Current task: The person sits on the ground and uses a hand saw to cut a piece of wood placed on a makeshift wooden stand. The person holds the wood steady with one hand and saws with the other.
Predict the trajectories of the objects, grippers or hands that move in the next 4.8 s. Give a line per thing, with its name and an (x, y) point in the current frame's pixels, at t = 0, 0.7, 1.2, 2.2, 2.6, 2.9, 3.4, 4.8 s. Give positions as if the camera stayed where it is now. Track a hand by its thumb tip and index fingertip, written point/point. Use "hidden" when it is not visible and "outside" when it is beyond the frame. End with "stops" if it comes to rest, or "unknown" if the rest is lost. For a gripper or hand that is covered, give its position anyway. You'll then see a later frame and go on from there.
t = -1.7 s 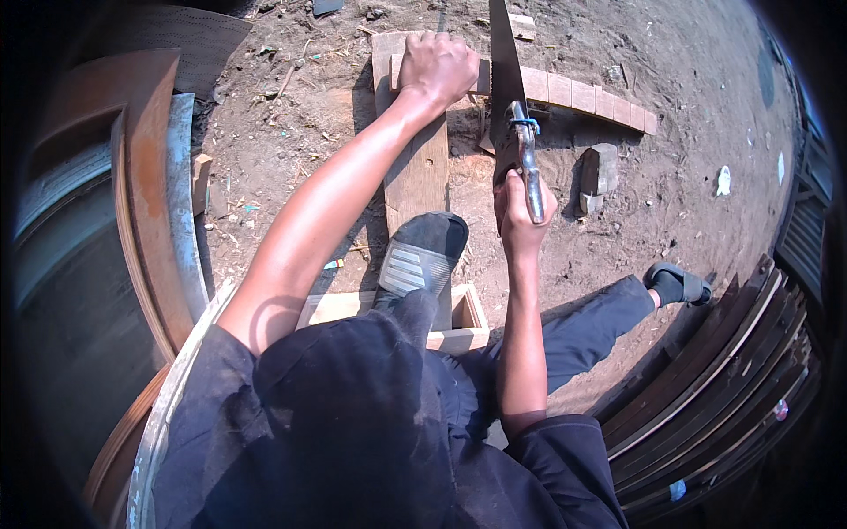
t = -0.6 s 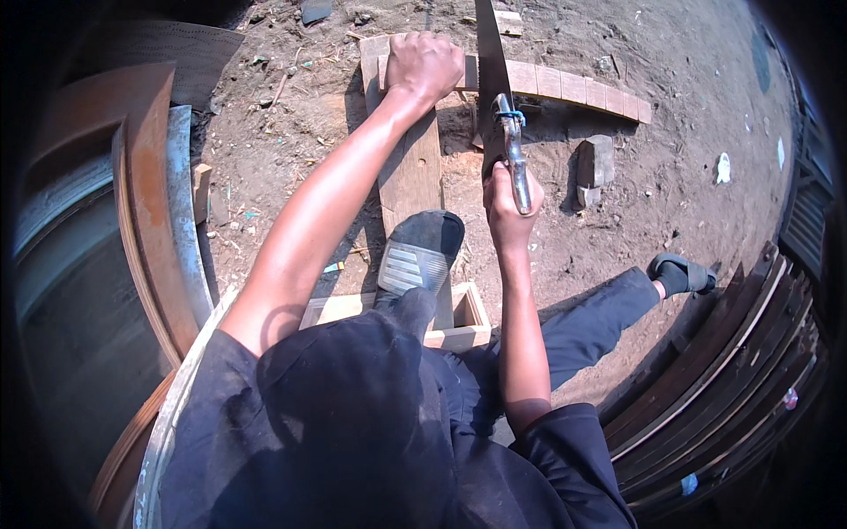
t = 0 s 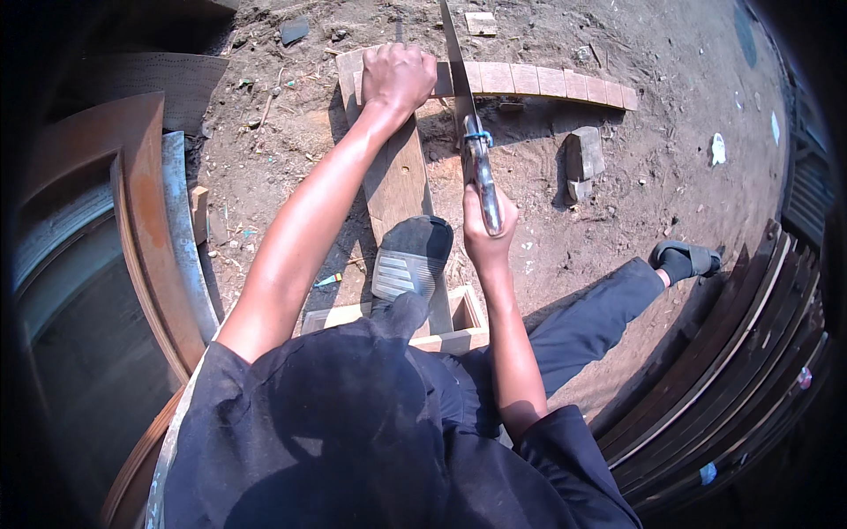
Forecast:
hand saw with wooden handle: (466, 112) (474, 167) (474, 175) (475, 103) (469, 76) (475, 188) (481, 184) (475, 92)
right hand: (474, 197)/(472, 205) (478, 254)/(476, 260) (475, 256)/(473, 261) (479, 183)/(480, 199) (475, 153)/(474, 170) (479, 270)/(475, 275) (484, 263)/(480, 265) (482, 174)/(482, 186)

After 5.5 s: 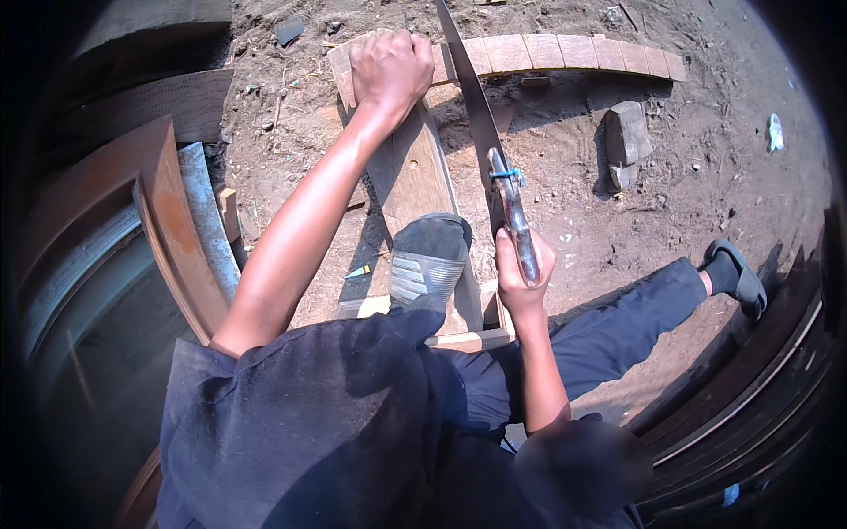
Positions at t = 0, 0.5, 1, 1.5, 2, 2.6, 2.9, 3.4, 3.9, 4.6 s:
hand saw with wooden handle: (487, 139) (471, 85) (480, 127) (471, 95) (473, 83) (477, 102) (482, 116) (485, 158) (490, 189) (473, 64)
left hand: (416, 43)/(405, 50) (417, 36)/(398, 22) (405, 39)/(396, 40) (405, 37)/(394, 48) (408, 37)/(394, 43) (403, 34)/(392, 48) (405, 34)/(395, 50) (402, 35)/(390, 46) stops
right hand: (502, 234)/(500, 234) (484, 173)/(482, 176) (495, 228)/(495, 229) (488, 191)/(487, 201) (492, 176)/(492, 189) (492, 196)/(491, 207) (496, 205)/(496, 214) (498, 246)/(496, 248) (488, 265)/(487, 269) (483, 152)/(482, 165)

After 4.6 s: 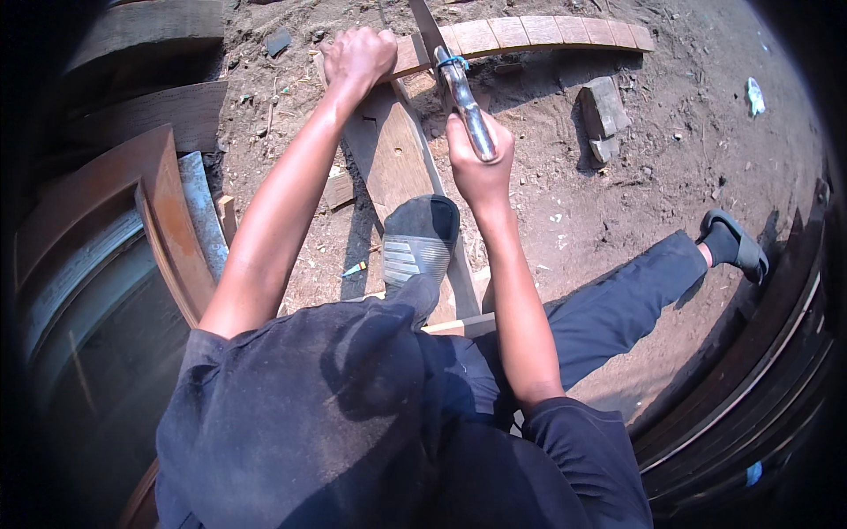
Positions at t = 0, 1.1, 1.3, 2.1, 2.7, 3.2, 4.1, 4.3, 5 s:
hand saw with wooden handle: (438, 50) (443, 57) (457, 121) (453, 107) (452, 79) (457, 115) (475, 165) (455, 115) (436, 56)
right hand: (456, 129)/(456, 141) (459, 142)/(461, 156) (471, 209)/(470, 215) (471, 190)/(474, 201) (473, 163)/(476, 177) (476, 202)/(477, 210) (490, 243)/(491, 248) (477, 200)/(478, 208) (464, 143)/(466, 155)

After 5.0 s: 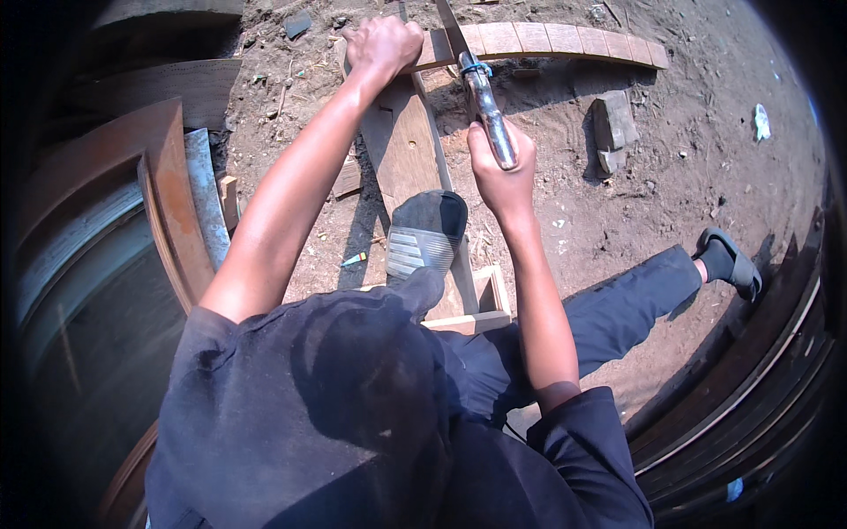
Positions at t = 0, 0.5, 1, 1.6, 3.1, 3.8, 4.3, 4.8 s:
hand saw with wooden handle: (462, 53) (465, 43) (470, 69) (462, 41) (483, 135) (466, 47) (472, 73) (477, 107)
right hand: (481, 141)/(482, 153) (483, 130)/(485, 145) (486, 155)/(488, 169) (477, 135)/(478, 147) (497, 219)/(496, 225) (483, 133)/(484, 148) (491, 156)/(491, 166) (492, 195)/(491, 202)

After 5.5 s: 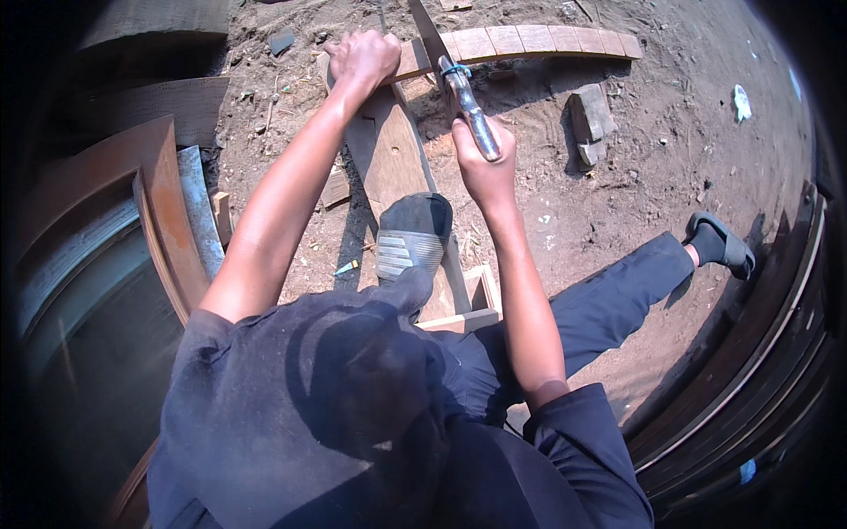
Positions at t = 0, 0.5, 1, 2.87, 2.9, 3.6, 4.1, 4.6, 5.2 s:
hand saw with wooden handle: (442, 57) (442, 57) (444, 60) (467, 145) (480, 177) (451, 102) (461, 140) (467, 169) (463, 134)
left hand: (381, 38)/(373, 52) (388, 38)/(376, 51) (393, 51)/(384, 58) (377, 48)/(365, 55) (378, 49)/(365, 56) (375, 57)/(365, 64) (379, 50)/(367, 61) (375, 56)/(365, 66) (377, 57)/(364, 64)
right hand: (461, 138)/(464, 151) (462, 141)/(464, 155) (464, 140)/(465, 152) (477, 218)/(477, 219) (484, 236)/(483, 233) (468, 178)/(468, 182) (476, 216)/(475, 216) (483, 240)/(482, 238) (481, 213)/(482, 216)

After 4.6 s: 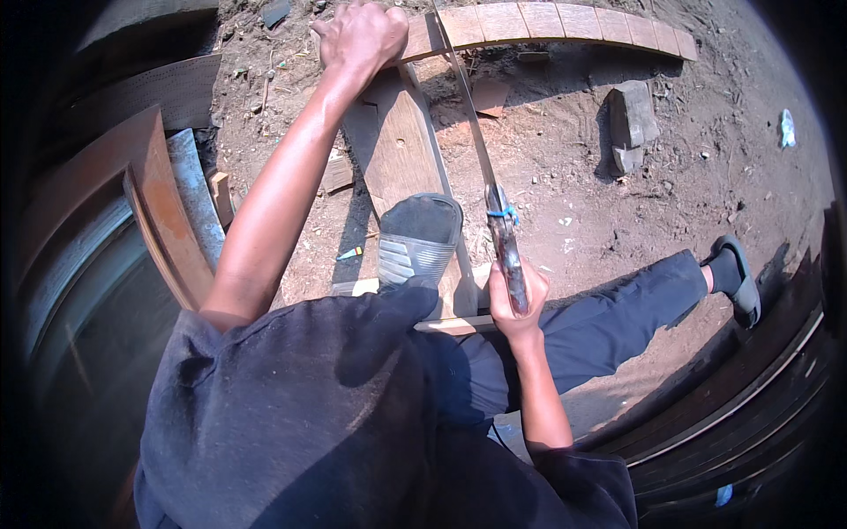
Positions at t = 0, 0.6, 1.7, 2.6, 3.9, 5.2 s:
hand saw with wooden handle: (487, 172) (487, 132) (474, 86) (495, 179) (615, 91) (541, 130)
curved wooden piece with saw cuts: (513, 21) (519, 23) (523, 23) (519, 21) (532, 19) (541, 29)
left hand: (388, 26)/(377, 36) (390, 28)/(376, 34) (394, 28)/(385, 34) (395, 28)/(387, 37) (436, 46)/outside (424, 64)/(406, 37)
right hand: (495, 256)/(495, 254) (497, 229)/(497, 232) (481, 185)/(479, 192) (500, 272)/(498, 274) (604, 212)/(589, 222) (539, 251)/(538, 265)

